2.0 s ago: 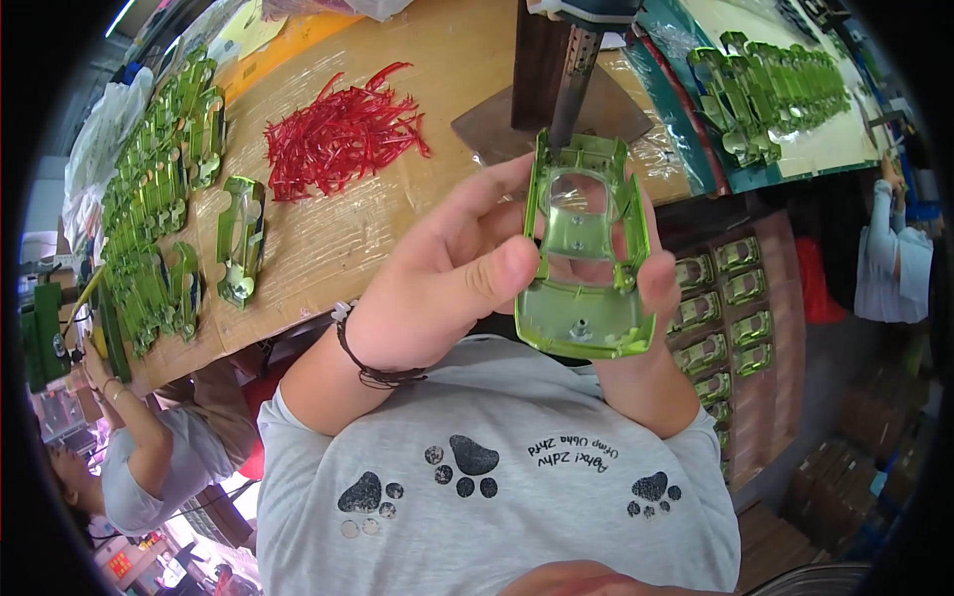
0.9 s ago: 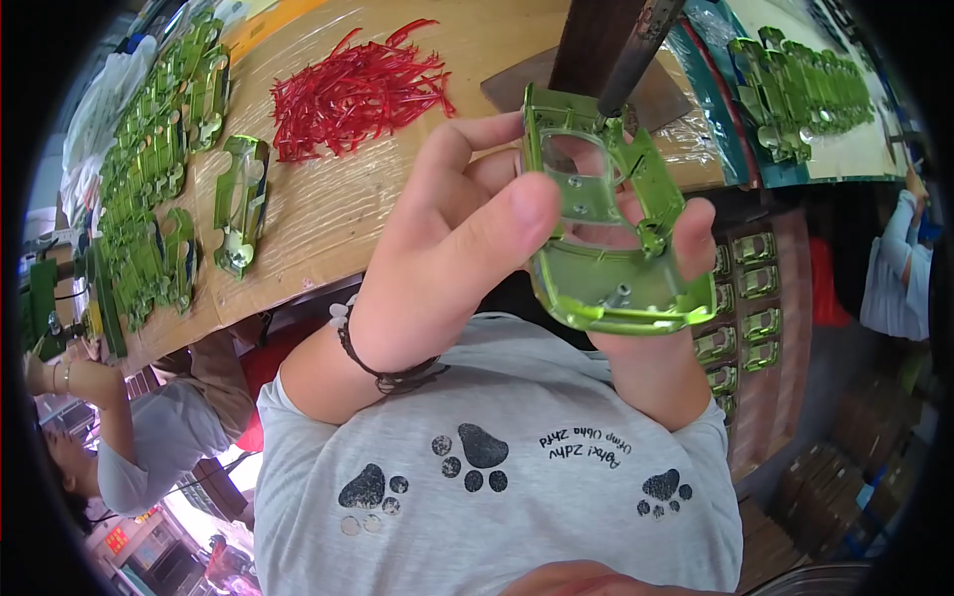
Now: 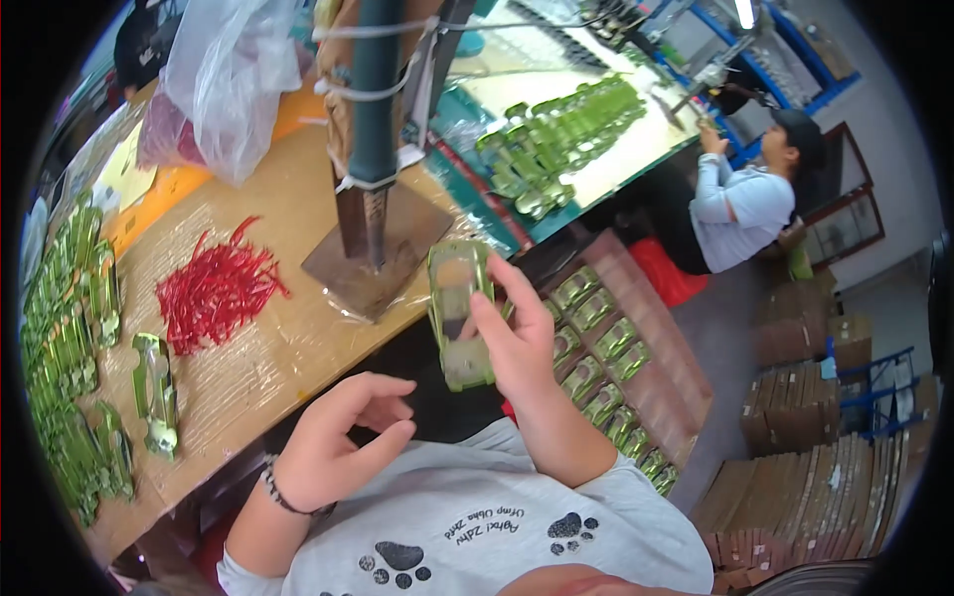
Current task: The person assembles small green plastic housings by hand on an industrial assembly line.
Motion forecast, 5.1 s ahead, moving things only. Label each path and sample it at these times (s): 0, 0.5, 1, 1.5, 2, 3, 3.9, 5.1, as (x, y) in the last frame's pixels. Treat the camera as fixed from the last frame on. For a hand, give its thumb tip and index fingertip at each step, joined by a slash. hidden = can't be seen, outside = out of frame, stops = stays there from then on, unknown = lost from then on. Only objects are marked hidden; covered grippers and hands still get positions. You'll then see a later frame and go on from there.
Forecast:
green toy car shell: (462, 313) (484, 215) (492, 190) (490, 202) stops
green toy car shell: (155, 393) (155, 393) (155, 393) (155, 393) (163, 408) (216, 453) (308, 455) (356, 452)
left hand: (405, 440)/(405, 384) (159, 446)/(144, 424) (141, 429)/(118, 409) (145, 427)/(129, 400) (197, 431)/(151, 403) (247, 471)/(180, 413) (318, 468)/(282, 415) (371, 478)/(346, 425)
right hand: (474, 302)/(482, 257) (489, 209)/(482, 185) (497, 193)/(522, 183) (444, 370)/(437, 372) (280, 355)/(275, 338) (245, 296)/(249, 282) (317, 442)/(300, 424) (371, 422)/(362, 412)

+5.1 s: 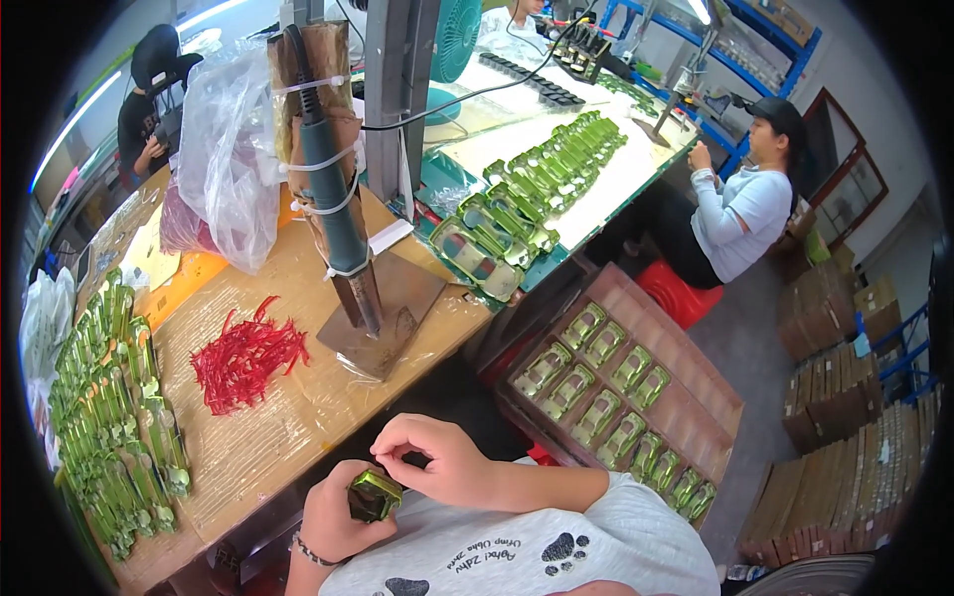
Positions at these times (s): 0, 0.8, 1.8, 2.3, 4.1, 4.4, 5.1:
green toy car shell: (374, 493) (365, 492) (422, 407) (421, 387) (496, 304) hidden hidden
left hand: (394, 519)/(367, 473) (398, 523)/(359, 462) (375, 416)/(394, 368) (369, 393)/(377, 346) (221, 460)/(202, 441) (198, 464)/(170, 454) (201, 463)/(184, 459)
right hand: (387, 467)/(378, 458) (396, 487)/(386, 483) (435, 414)/(421, 350) (441, 381)/(408, 329) (505, 319)/(495, 260) (473, 257)/(471, 230) (467, 270)/(451, 246)

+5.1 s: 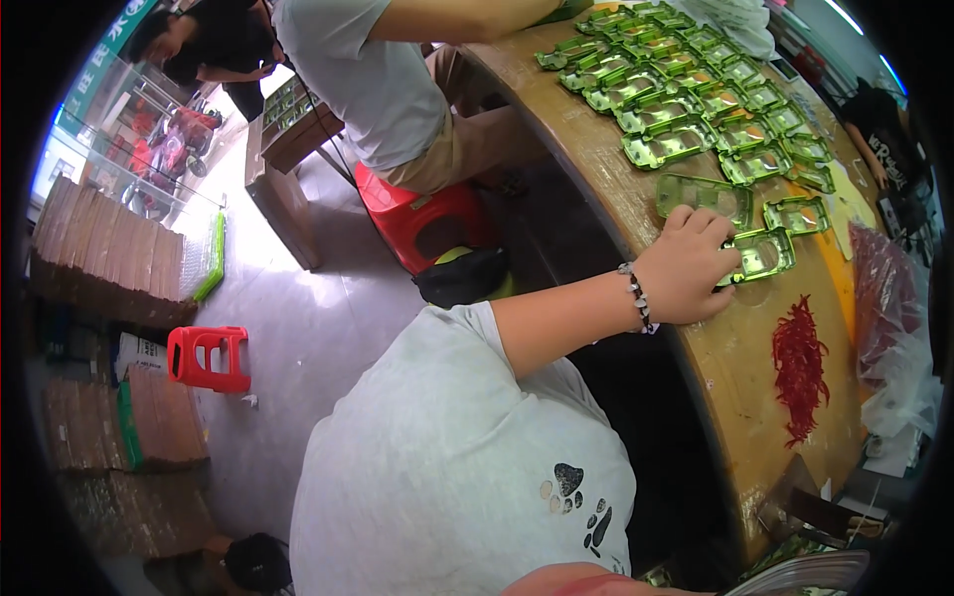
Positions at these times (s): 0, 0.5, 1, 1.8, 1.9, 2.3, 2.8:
green toy car shell: (704, 201) (706, 203) (705, 202) (715, 214) (720, 216) (710, 226) (713, 217)
right hand: (785, 569)/(804, 557) (778, 579)/(803, 560) (801, 561)/(807, 556) (804, 553)/(817, 546) (802, 555)/(815, 549) (801, 555)/(814, 549) (783, 569)/(795, 562)

